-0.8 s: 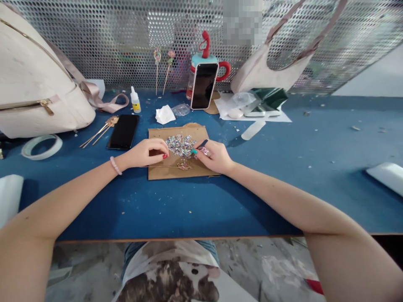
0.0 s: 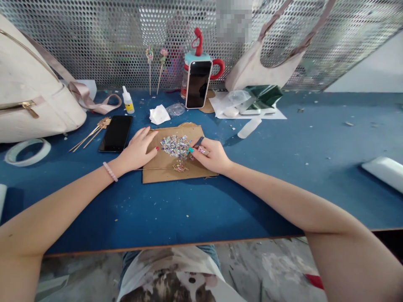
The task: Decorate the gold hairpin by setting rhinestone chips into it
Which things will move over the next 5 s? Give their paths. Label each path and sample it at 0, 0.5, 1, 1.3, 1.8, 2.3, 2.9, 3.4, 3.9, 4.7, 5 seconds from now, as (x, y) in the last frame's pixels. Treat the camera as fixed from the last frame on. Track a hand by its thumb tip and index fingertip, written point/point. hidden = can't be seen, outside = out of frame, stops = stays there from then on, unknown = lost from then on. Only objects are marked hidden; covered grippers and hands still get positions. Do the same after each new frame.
metal tweezers: (196, 145) (197, 144) (202, 143) (202, 142) (201, 142) (199, 140) (199, 139) (198, 139) (199, 139) (201, 138) (204, 141)
brown cardboard sheet: (176, 154) (176, 155) (178, 158) (180, 160) (181, 162) stops
left hand: (157, 149)/(158, 133) (157, 149)/(156, 134) (159, 152)/(158, 136) (160, 155)/(160, 138) (162, 157)/(161, 139) (162, 156)/(161, 138) (161, 156)/(160, 139) (161, 156)/(160, 139) (161, 155)/(161, 138) (161, 155)/(161, 136) (162, 158)/(162, 138)
right hand: (192, 149)/(190, 150) (193, 150)/(190, 150) (198, 146)/(196, 146) (198, 145)/(196, 145) (196, 145)/(194, 144) (195, 144)/(194, 143) (191, 144)/(190, 138) (191, 143)/(190, 139) (193, 142)/(193, 140) (195, 140)/(194, 137) (198, 143)/(197, 144)

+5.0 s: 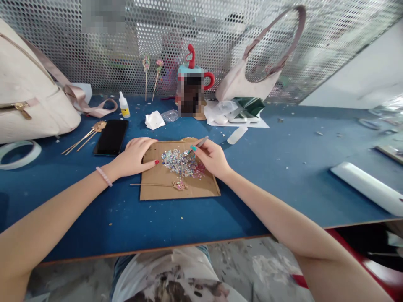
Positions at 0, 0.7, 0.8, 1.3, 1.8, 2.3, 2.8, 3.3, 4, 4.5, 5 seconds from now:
gold hairpin with pink rhinestones: (162, 185) (162, 185) (168, 187) (163, 183) (160, 184) (159, 173) (163, 158) (166, 157) (159, 142) (152, 154) (167, 157)
metal tweezers: (197, 146) (197, 158) (195, 161) (194, 166) (196, 168) (197, 168) (196, 172) (195, 176) stops
left hand: (157, 162)/(158, 142) (162, 187)/(160, 183) (163, 191)/(161, 187) (151, 178)/(147, 175) (141, 179)/(135, 180) (140, 169)/(135, 171) (146, 162)/(142, 165) (147, 163)/(151, 163) (155, 163)/(155, 165) (158, 170)/(161, 173) (159, 171)/(165, 176)
right hand: (192, 147)/(191, 149) (192, 162)/(191, 164) (191, 164)/(190, 166) (191, 167)/(190, 170) (191, 170)/(191, 172) (192, 169)/(192, 172) (192, 173)/(190, 176) (190, 177)/(190, 180) (189, 179)/(188, 181) (188, 181)/(188, 183) (188, 182)/(188, 184)

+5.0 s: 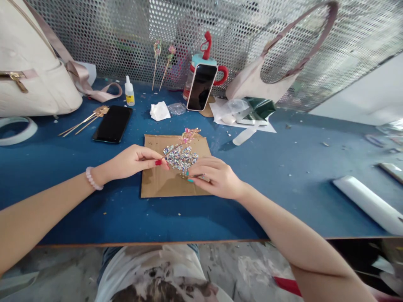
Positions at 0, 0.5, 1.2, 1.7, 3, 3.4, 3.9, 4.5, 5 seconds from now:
gold hairpin with pink rhinestones: (175, 148) (171, 142) (167, 148) (170, 148) (161, 149) (162, 152) (167, 157) (173, 180) (172, 183)
metal tweezers: (198, 175) (197, 176) (197, 177) (197, 178) (197, 178) (197, 178) (203, 176) (213, 186) (214, 188)
left hand: (161, 163)/(166, 169) (163, 165)/(167, 164) (161, 167)/(162, 164) (161, 165)/(167, 161) (163, 154)/(162, 156) (164, 157)/(162, 160) (168, 160)/(167, 168) (183, 180)/(175, 187) (182, 181)/(174, 189)
right hand: (190, 178)/(190, 180) (190, 177)/(190, 181) (190, 179)/(190, 181) (190, 179)/(189, 181) (190, 179)/(188, 182) (190, 180)/(188, 182) (198, 178)/(196, 179) (202, 186)/(202, 186) (202, 187)/(201, 188)

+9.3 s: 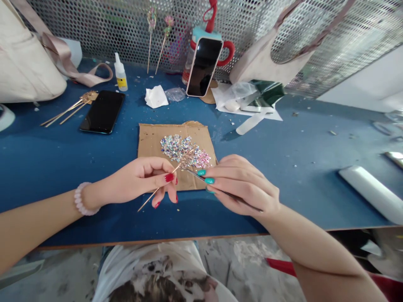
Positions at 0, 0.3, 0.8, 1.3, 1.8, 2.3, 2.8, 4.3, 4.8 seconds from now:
metal tweezers: (221, 190) (219, 190) (219, 190) (220, 193) (222, 188) (219, 167) (220, 166) (223, 186) (223, 190)
right hand: (207, 185)/(208, 188) (204, 186)/(205, 188) (204, 186)/(205, 189) (206, 188)/(206, 193) (207, 184)/(205, 187) (208, 167)/(207, 168) (207, 167)/(205, 169) (207, 184)/(205, 187) (206, 187)/(206, 191)

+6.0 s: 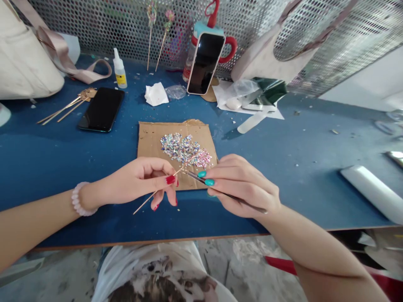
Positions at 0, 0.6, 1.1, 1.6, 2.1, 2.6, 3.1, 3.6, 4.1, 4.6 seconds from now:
metal tweezers: (224, 192) (224, 196) (224, 197) (224, 197) (223, 196) (223, 197) (224, 198) stops
right hand: (206, 188)/(207, 191) (208, 190)/(208, 194) (213, 191)/(209, 194) (213, 192)/(208, 195) (207, 191)/(208, 192) (208, 191)/(208, 193) (214, 192)/(209, 197) (209, 193)/(207, 195) stops

